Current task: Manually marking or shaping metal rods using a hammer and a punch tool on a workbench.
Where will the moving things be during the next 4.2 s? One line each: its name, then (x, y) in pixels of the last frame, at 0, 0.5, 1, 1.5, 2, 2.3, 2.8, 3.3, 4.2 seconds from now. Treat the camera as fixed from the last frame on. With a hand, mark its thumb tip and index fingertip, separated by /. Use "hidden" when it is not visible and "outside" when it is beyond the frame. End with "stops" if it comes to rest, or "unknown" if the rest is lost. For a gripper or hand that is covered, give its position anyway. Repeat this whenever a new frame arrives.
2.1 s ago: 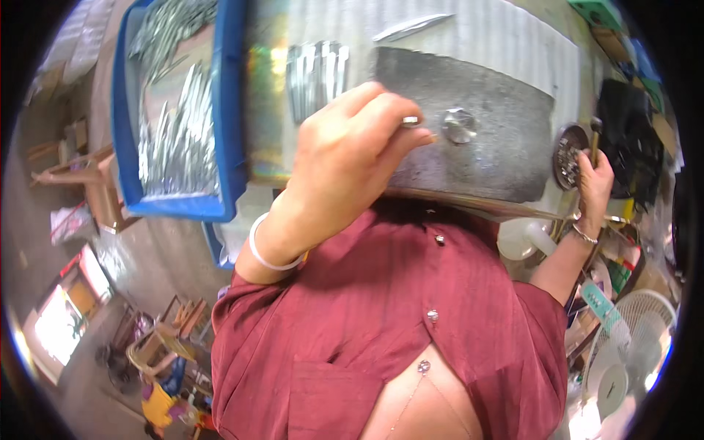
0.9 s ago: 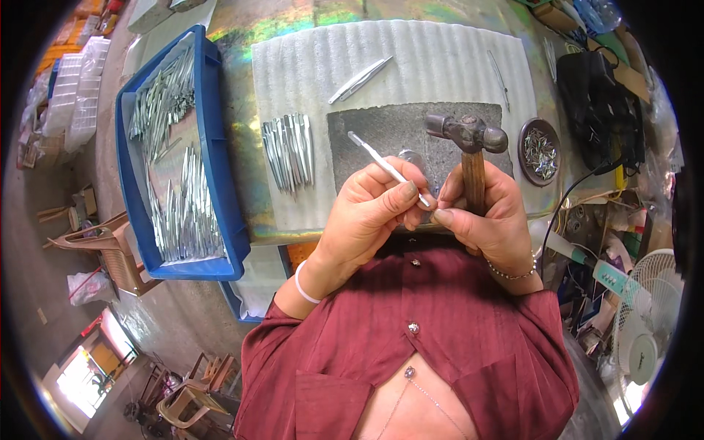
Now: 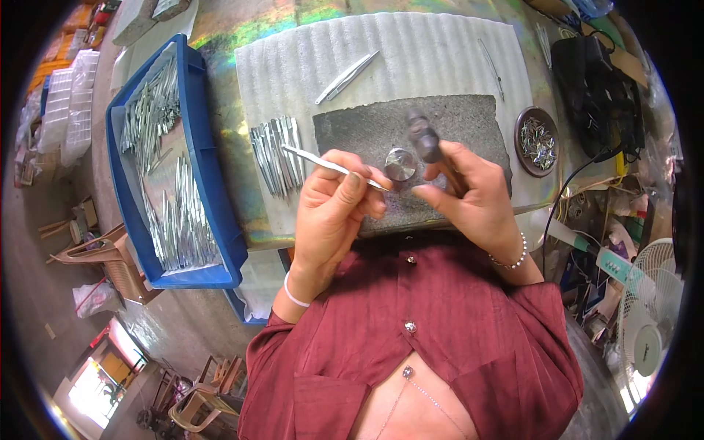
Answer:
ball-peen hammer with wooden handle: (438, 157) (451, 138) (454, 146) (453, 147) (475, 169) (443, 231) (469, 184) (581, 310) (493, 137)
slim silver metal rod: (337, 168) (356, 158) (358, 169) (359, 168) (417, 198) (421, 194) (427, 186) (422, 184) (319, 138)
left hand: (353, 174)/(362, 169) (391, 169)/(391, 165) (393, 171)/(392, 168) (392, 171)/(391, 168) (403, 191)/(411, 169) (410, 193)/(412, 178) (409, 186)/(411, 179) (402, 185)/(411, 176) (339, 143)/(361, 148)
right hand: (423, 190)/(426, 156) (448, 172)/(443, 147) (446, 173)/(447, 147) (447, 175)/(444, 144) (434, 206)/(443, 171) (431, 230)/(430, 208) (461, 222)/(467, 184) (498, 260)/(498, 227) (503, 160)/(497, 122)

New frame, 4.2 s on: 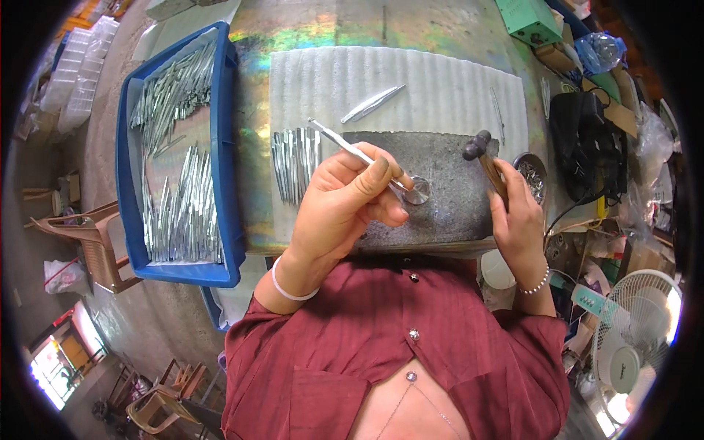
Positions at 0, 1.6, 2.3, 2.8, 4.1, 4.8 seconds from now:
ball-peen hammer with wooden handle: (493, 174) (476, 170) stops
slim silver metal rod: (357, 153) (436, 207) (439, 215) (434, 244) (375, 184) (427, 232)
thin pointed silver metal rod: (498, 115) (457, 206) (449, 201) (442, 236) (525, 127) (506, 114)
left hand: (376, 160)/(392, 168) (430, 224)/(435, 207) (435, 228)/(437, 222) (453, 219)/(444, 223) (383, 185)/(384, 179) (422, 245)/(419, 238)
right hand: (498, 195)/(498, 161) (446, 211)/(451, 200) (447, 195)/(454, 201) (456, 178)/(462, 193) (524, 96)/(525, 103) (438, 219)/(436, 216)

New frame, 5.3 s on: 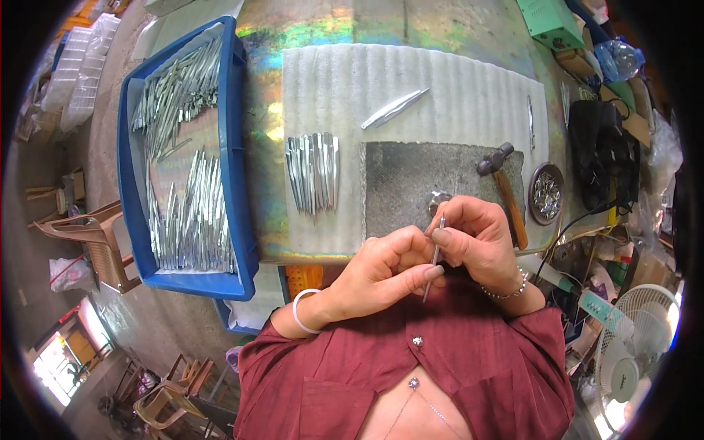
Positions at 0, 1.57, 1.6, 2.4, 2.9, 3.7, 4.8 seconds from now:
ball-peen hammer with wooden handle: (506, 192) (506, 192) (506, 192) (506, 186) (513, 193) (512, 190) (559, 187)
slim silver metal rod: (435, 257) (312, 221) (307, 213) (271, 179) (271, 179) hidden hidden
left hand: (434, 270)/(431, 264) (307, 216)/(306, 201) (307, 211)/(302, 196) (387, 111)/(374, 93) (336, 108)/(332, 102) (300, 166)/(285, 141) (363, 94)/(352, 93)
right hand: (438, 234)/(437, 233) (424, 264)/(419, 241) (435, 258)/(432, 235) (511, 205)/(516, 176) (517, 211)/(521, 181) (516, 208)/(519, 179) (547, 194)/(554, 191)

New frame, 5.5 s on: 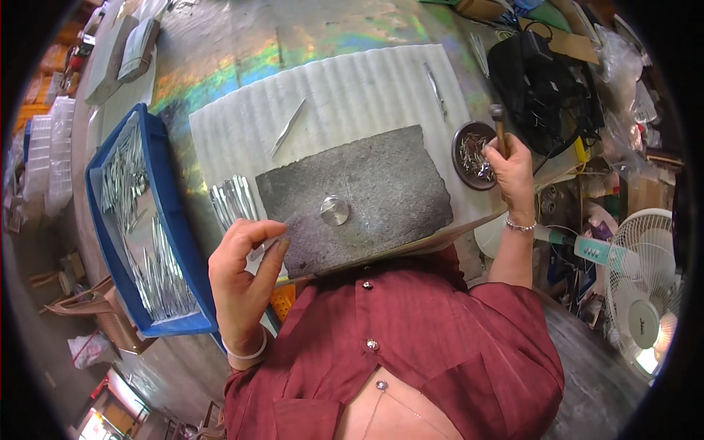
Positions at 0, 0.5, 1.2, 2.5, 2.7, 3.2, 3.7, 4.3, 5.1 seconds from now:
ball-peen hammer with wooden handle: (502, 136) (493, 145) (330, 217) (334, 216) (336, 206) (377, 185) (374, 192) (370, 195) (348, 241)
slim silver metal rod: (264, 246) (283, 224) (286, 223) (267, 222) (277, 217) (300, 221) (298, 219) (295, 217) (351, 236)
left hand: (282, 243)/(276, 231) (298, 229)/(300, 219) (303, 238)/(309, 224) (295, 230)/(299, 222) (314, 222)/(311, 214) (327, 221)/(327, 217) (325, 218)/(325, 215) (324, 220)/(325, 216) (334, 235)/(341, 218)
right hand: (487, 144)/(489, 146) (475, 160)/(474, 152) (334, 255)/(336, 235) (350, 231)/(344, 199) (345, 220)/(341, 186) (387, 205)/(380, 174) (387, 210)/(376, 175) (383, 216)/(374, 185) (356, 262)/(351, 220)

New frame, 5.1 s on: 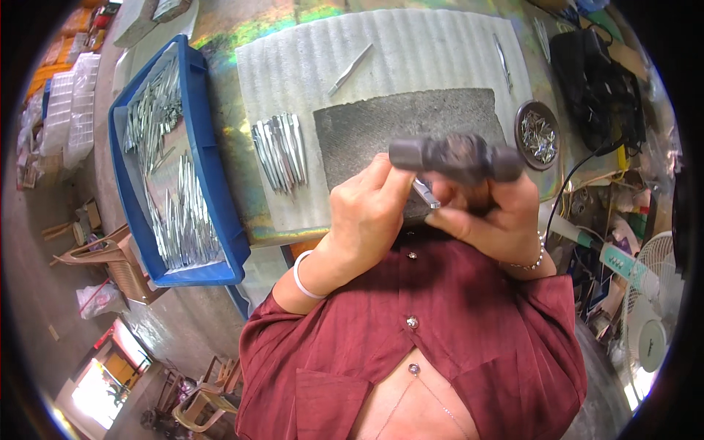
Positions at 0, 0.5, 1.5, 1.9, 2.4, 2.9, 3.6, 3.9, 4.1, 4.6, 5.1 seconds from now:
ball-peen hammer with wooden handle: (466, 176) (410, 227) (487, 219) (465, 222) (537, 199) (461, 130) (452, 133) stops
slim silver metal rod: (419, 188) (422, 185) (427, 178) (424, 176) (353, 153) (352, 151) (385, 182) (425, 177) (425, 180) (430, 188) (425, 213)
thin pointed silver metal rod: (503, 62) (503, 62) (503, 62) (503, 62) (503, 62) (503, 62) (526, 109) (456, 183) (445, 173) (443, 179) (435, 206)
left hand: (398, 185)/(411, 168) (415, 188)/(416, 173) (406, 178)/(411, 170) (406, 177)/(411, 169) (396, 171)/(401, 168) (380, 174)/(391, 160) (389, 192)/(404, 172) (418, 190)/(427, 170) (422, 192)/(423, 177) (425, 204)/(427, 190) (440, 190)/(440, 199)
right hand: (433, 214)/(439, 165) (422, 210)/(423, 195) (506, 242)/(504, 188) (494, 240)/(500, 227) (532, 219)/(523, 185) (477, 152)/(476, 122) (527, 83)/(518, 86) (461, 162)/(446, 164) (440, 176)/(437, 164) (434, 193)/(437, 173) (436, 143)/(449, 165)

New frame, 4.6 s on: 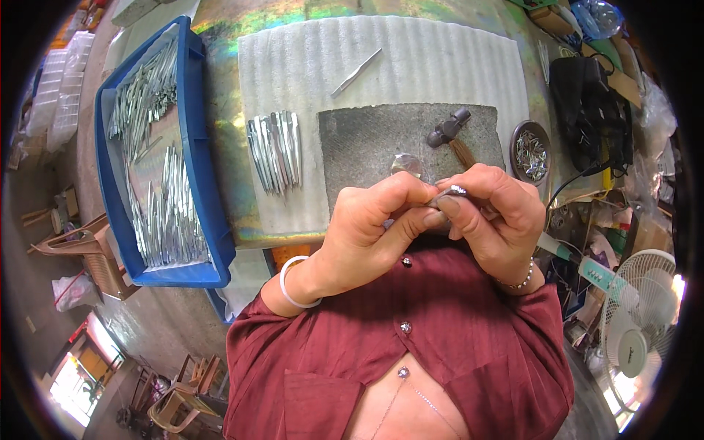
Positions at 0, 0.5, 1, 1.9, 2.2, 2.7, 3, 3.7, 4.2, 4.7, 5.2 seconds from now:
slim silver metal rod: (438, 200) (429, 224) (434, 230) (453, 233) (462, 236) (454, 240) (452, 224) (384, 163) (394, 231) (390, 219) (394, 222)
thin pointed silver metal rod: (452, 192) (434, 220) (440, 226) (459, 227) (467, 231) (461, 232) (459, 216) (493, 78) stops
left hand: (429, 215)/(433, 202) (447, 203)/(444, 211) (460, 208)/(447, 219) (483, 212)/(466, 226) (492, 207)/(477, 230) (484, 202)/(473, 228) (483, 190)/(469, 215) (362, 158)/(365, 148) (395, 244)/(395, 225) (390, 224)/(393, 207) (399, 231)/(394, 210)
right hand: (443, 205)/(448, 186) (446, 156)/(456, 178) (449, 159)/(458, 180) (484, 168)/(482, 187) (497, 176)/(492, 192) (491, 173)/(487, 193) (486, 158)/(484, 180) (470, 145)/(463, 112) (396, 206)/(392, 197) (386, 184)/(383, 186) (390, 189)/(386, 190)

